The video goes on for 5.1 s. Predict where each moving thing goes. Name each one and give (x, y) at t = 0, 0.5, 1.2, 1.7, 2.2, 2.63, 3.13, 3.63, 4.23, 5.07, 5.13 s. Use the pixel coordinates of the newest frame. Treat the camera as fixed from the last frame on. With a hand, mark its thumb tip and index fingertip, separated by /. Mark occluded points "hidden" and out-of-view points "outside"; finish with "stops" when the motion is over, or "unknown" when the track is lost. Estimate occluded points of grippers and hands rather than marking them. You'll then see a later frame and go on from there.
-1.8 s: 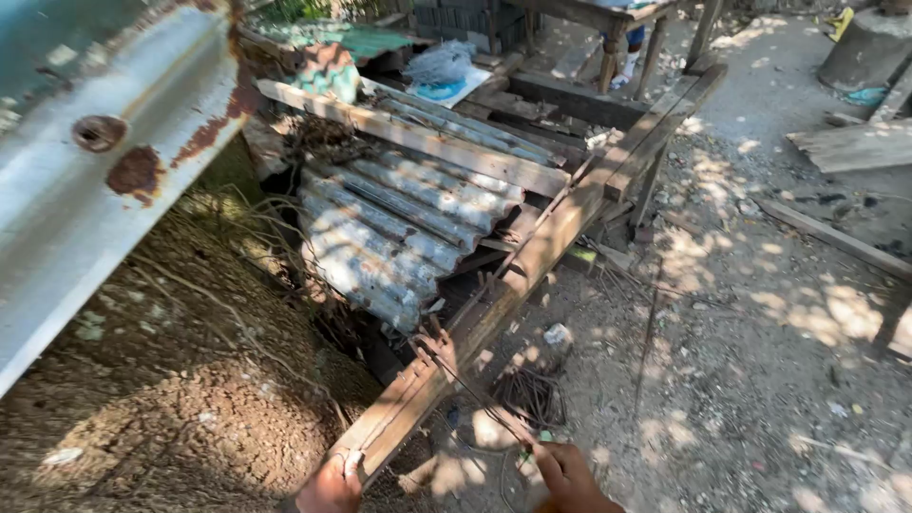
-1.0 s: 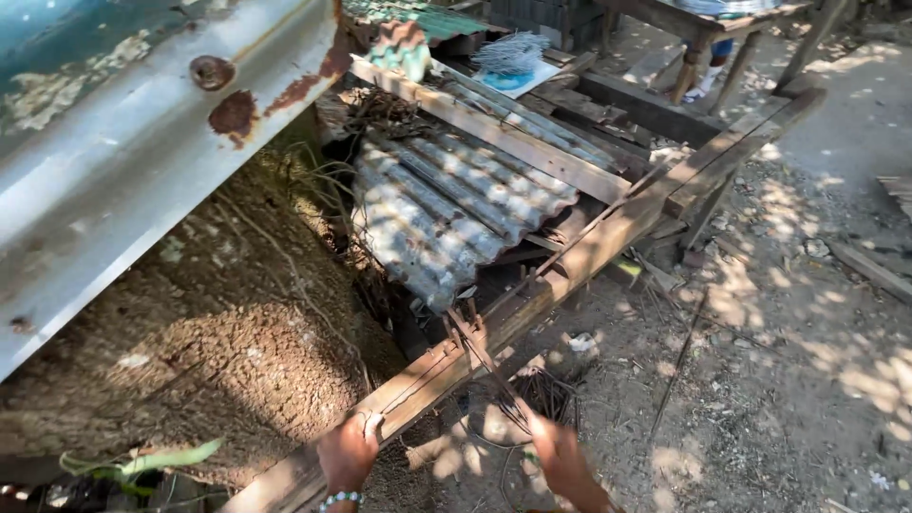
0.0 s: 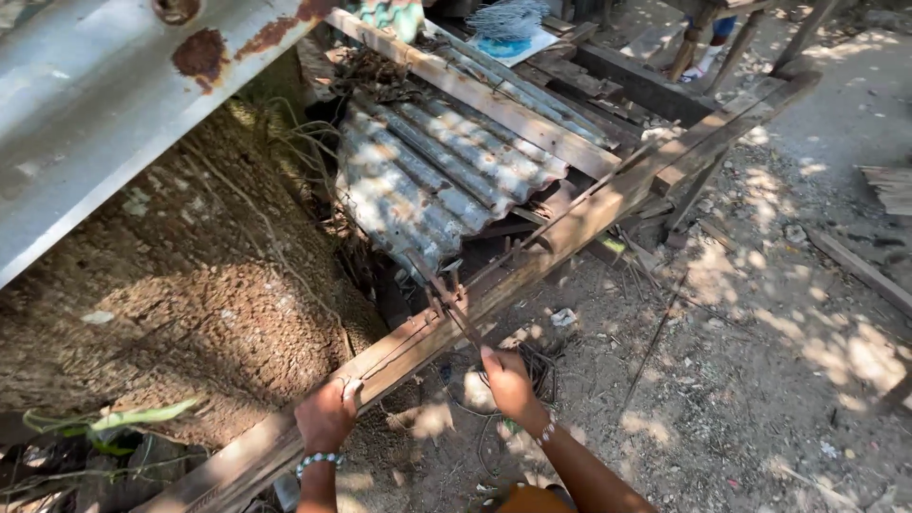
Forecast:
rusty hacksaw: (452, 308) (438, 284) (436, 285) (491, 355) (463, 327) (439, 286) (491, 362) (457, 318) (459, 303) (459, 299) (474, 314)
left hand: (345, 390)/(341, 407) (347, 387)/(340, 405) (351, 381)/(352, 397) (356, 382)/(355, 392) (357, 383)/(348, 399) (356, 387)/(348, 401) (353, 390)/(352, 400) (353, 398)/(344, 410) (356, 374)/(342, 389) (357, 394)/(351, 404) (357, 396)/(351, 406)
right hand: (484, 349)/(501, 372) (479, 329)/(472, 352) (480, 335)/(484, 363) (539, 413)/(548, 443) (490, 391)/(499, 414) (475, 335)/(482, 365) (534, 429)/(541, 459) (491, 377)/(492, 400) (475, 334)/(468, 346) (516, 349)/(517, 385) (532, 373)/(533, 410)

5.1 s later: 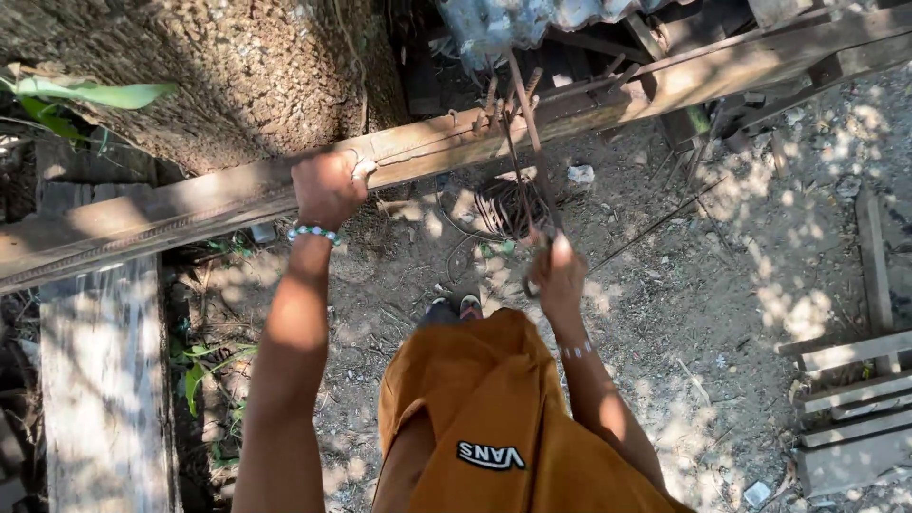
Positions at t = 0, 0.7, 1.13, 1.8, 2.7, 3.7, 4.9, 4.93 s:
rusty hacksaw: (534, 143) (523, 163) (502, 73) (512, 93) (500, 71) (516, 168) (502, 77) (503, 77)
right hand: (568, 238)/(550, 274) (538, 262)/(537, 264) (527, 177)/(517, 201) (533, 180)/(524, 215) (509, 153)/(501, 190) (530, 251)/(523, 249) (516, 159)/(506, 196) (518, 162)/(506, 200)

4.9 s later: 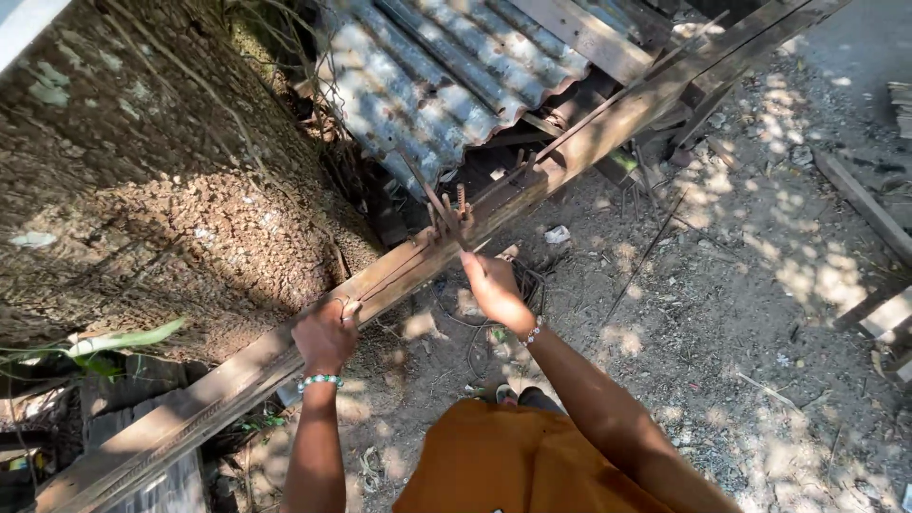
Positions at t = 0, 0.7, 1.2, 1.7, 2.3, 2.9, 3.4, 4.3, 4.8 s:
rusty hacksaw: (435, 201) (434, 210) (482, 269) (477, 263) (447, 211) (448, 202) (495, 270) (489, 274) (435, 191)
right hand: (472, 256)/(476, 289) (468, 258)/(472, 290) (517, 333)/(516, 347) (498, 334)/(513, 353) (485, 269)/(484, 299) (484, 254)/(486, 289) (547, 331)/(535, 371) (544, 349)/(534, 373) (481, 242)/(483, 277)

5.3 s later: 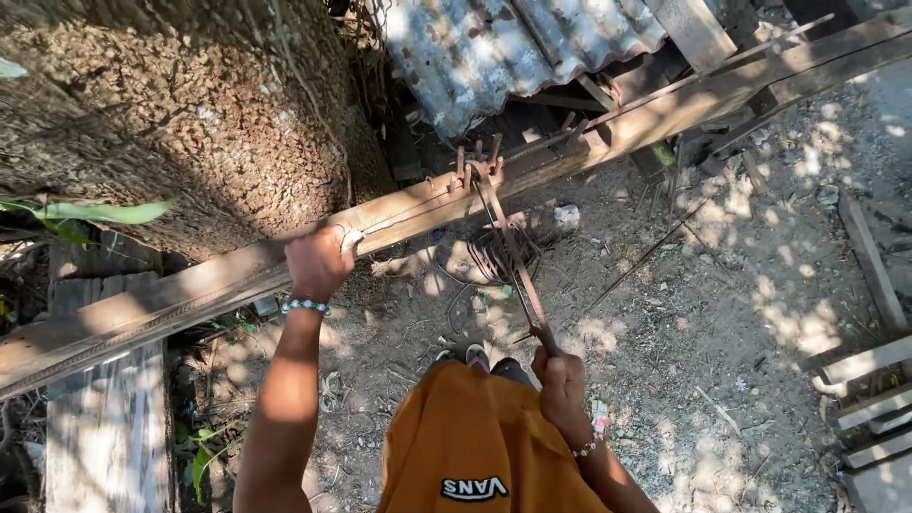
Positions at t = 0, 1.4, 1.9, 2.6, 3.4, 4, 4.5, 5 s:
rusty hacksaw: (513, 256) (471, 136) (504, 216) (517, 254) (500, 199) (460, 125) (508, 239) (465, 128)
right hand: (554, 353)/(544, 381) (505, 206)/(500, 246) (537, 301)/(527, 335) (560, 345)/(543, 379) (529, 277)/(515, 310) (494, 194)/(480, 235) (545, 333)/(532, 359) (493, 197)/(488, 235)

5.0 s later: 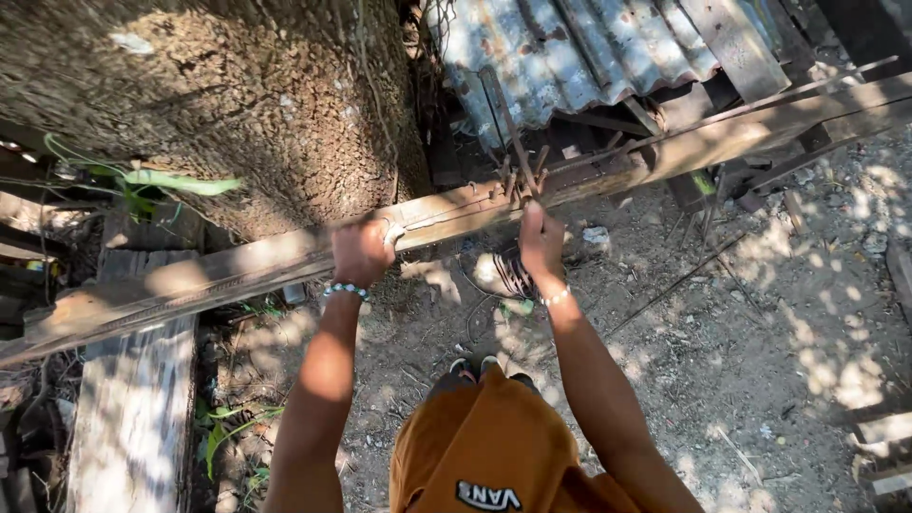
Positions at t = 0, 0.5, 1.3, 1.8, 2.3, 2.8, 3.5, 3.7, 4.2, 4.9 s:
rusty hacksaw: (513, 138) (549, 258) (539, 231) (518, 151) (545, 239) (517, 144) (551, 247) (522, 153) (549, 243) (526, 161)
right hand: (533, 207)/(525, 244) (565, 340)/(548, 363) (547, 310)/(543, 338) (545, 241)/(546, 242) (558, 324)/(552, 358) (524, 219)/(524, 257) (574, 334)/(560, 351) (525, 223)/(536, 219) (558, 325)/(555, 303) (530, 237)/(527, 225)

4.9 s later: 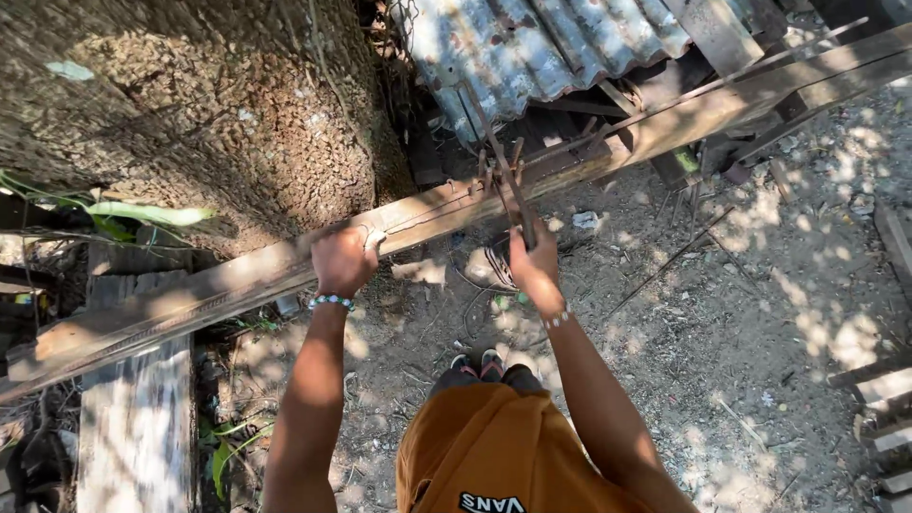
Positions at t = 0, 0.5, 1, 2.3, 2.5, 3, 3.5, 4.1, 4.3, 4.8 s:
rusty hacksaw: (499, 157) (524, 229) (501, 162) (545, 264) (522, 220) (502, 165) (519, 211) (523, 224) (541, 261) (539, 250)
right hand: (510, 233)/(507, 221) (545, 314)/(536, 292) (516, 250)/(515, 232) (567, 348)/(555, 328) (534, 305)/(539, 292) (515, 248)/(512, 237) (538, 296)/(532, 280) (543, 296)/(535, 279) (561, 341)/(552, 322) (556, 336)/(550, 314)

